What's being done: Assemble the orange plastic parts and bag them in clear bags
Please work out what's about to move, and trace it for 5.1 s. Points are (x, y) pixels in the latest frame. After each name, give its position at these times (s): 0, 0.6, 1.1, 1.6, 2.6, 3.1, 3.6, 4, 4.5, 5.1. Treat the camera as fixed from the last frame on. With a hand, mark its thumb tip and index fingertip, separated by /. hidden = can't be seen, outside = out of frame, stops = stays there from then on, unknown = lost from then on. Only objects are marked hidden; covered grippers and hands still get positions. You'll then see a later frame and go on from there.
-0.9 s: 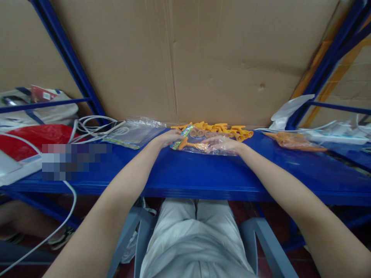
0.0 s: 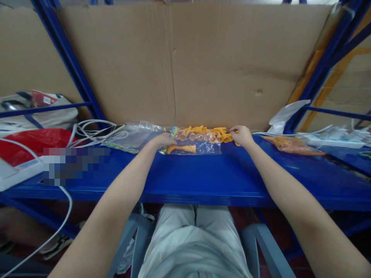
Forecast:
clear plastic bag with printed header: (194, 144) (197, 146) (197, 146) (198, 147) (198, 148) (203, 155) (200, 153) (200, 153) (200, 152) (204, 151)
orange plastic part: (183, 148) (183, 148) (183, 148) (183, 148) (183, 148) (193, 157) (192, 156) stops
orange plastic part: hidden (228, 138) (227, 137) (231, 136) (206, 143) (205, 146) (201, 146) (197, 144) stops
left hand: (175, 145)/(175, 143) (188, 140)/(184, 132) unknown
right hand: (232, 133)/(227, 132) (224, 140)/(225, 138) (223, 138)/(226, 136) (231, 129)/(232, 128) (214, 143)/(215, 139) (207, 150)/(201, 145) (206, 149)/(204, 151) (204, 148)/(200, 141) (204, 149)/(199, 141) (233, 131)/(230, 131)

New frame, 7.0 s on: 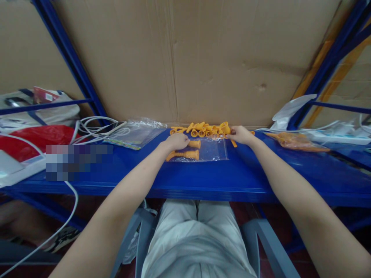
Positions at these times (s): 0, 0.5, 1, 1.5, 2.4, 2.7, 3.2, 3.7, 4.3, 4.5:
orange plastic part: (228, 132) (223, 143) (216, 145) (214, 140) (202, 141) stops
left hand: (188, 139)/(186, 143) (189, 139)/(187, 143) (189, 135)/(187, 134) (193, 136)/(190, 133) (193, 134)/(193, 132) (189, 130)/(188, 130) (193, 134)/(192, 132) (196, 135)/(194, 132) (195, 133)/(195, 131) (193, 131)/(194, 129)
right hand: (226, 136)/(227, 135) (230, 144)/(223, 143) (224, 145)/(220, 142) (221, 141)/(217, 141) (207, 144)/(203, 142) (208, 131)/(203, 134) (206, 136)/(201, 137) (202, 139)/(199, 143) (209, 151)/(209, 144) (210, 146)/(209, 139)

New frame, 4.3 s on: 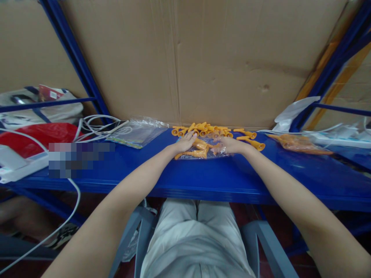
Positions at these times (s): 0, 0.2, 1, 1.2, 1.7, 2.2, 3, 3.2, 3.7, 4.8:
right hand: (210, 152)/(211, 144) (211, 147)/(211, 139) (214, 143)/(215, 141) (212, 143)/(215, 140) (205, 145)/(211, 149) (205, 153)/(204, 153) (206, 153)/(201, 151) (206, 154)/(202, 151) (201, 153)/(203, 154) (208, 147)/(207, 148)

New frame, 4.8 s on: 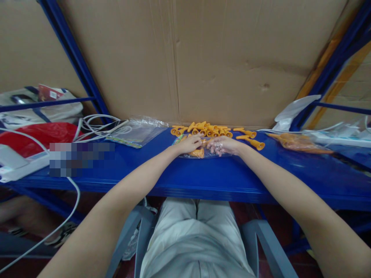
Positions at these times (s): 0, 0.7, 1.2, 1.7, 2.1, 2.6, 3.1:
orange plastic part: (253, 142) (253, 142) (242, 143) (233, 145) (230, 140) (214, 141) (212, 142)
left hand: (202, 143)/(200, 148) (202, 143)/(199, 148) (201, 142)/(197, 147) (200, 141)/(197, 146) (200, 141)/(196, 147) (199, 135)/(199, 141) (198, 134)/(199, 135)
right hand: (208, 146)/(207, 147) (217, 141)/(216, 144) unknown

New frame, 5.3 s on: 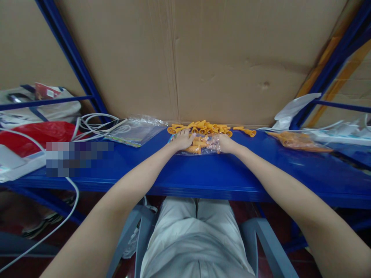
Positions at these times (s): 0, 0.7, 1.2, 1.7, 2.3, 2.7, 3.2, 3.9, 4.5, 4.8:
orange plastic part: (246, 131) (246, 131) (246, 131) (246, 132) (257, 154) (257, 154) (240, 142) (240, 141) (231, 136) (216, 140)
left hand: (195, 133)/(190, 130) (187, 131)/(180, 136) (187, 134)/(181, 137) unknown
right hand: (205, 148)/(209, 149) (209, 143)/(217, 148) (210, 144)/(212, 148) (245, 135)/(247, 130) (244, 136)/(245, 141) (240, 134)/(246, 141) (233, 130)/(230, 128) (242, 145)/(242, 144) (240, 138)/(236, 138) (227, 142)/(225, 143)

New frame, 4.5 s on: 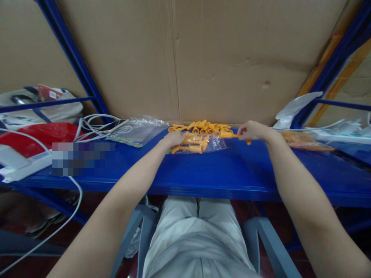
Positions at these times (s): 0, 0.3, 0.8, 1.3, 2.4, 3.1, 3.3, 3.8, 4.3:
orange plastic part: (232, 136) (217, 140) (211, 140) hidden (207, 142) (203, 143) (202, 143) (200, 142) (199, 141)
left hand: (187, 133)/(182, 138) (186, 133)/(182, 138) (186, 133)/(182, 137) (195, 131)/(185, 138) (198, 134)/(193, 135) (201, 134)/(200, 137) (197, 131)/(195, 133) (184, 127)/(178, 143) (185, 125)/(180, 143)
right hand: (241, 137)/(237, 138) (228, 141)/(226, 142) (216, 142)/(216, 141) unknown

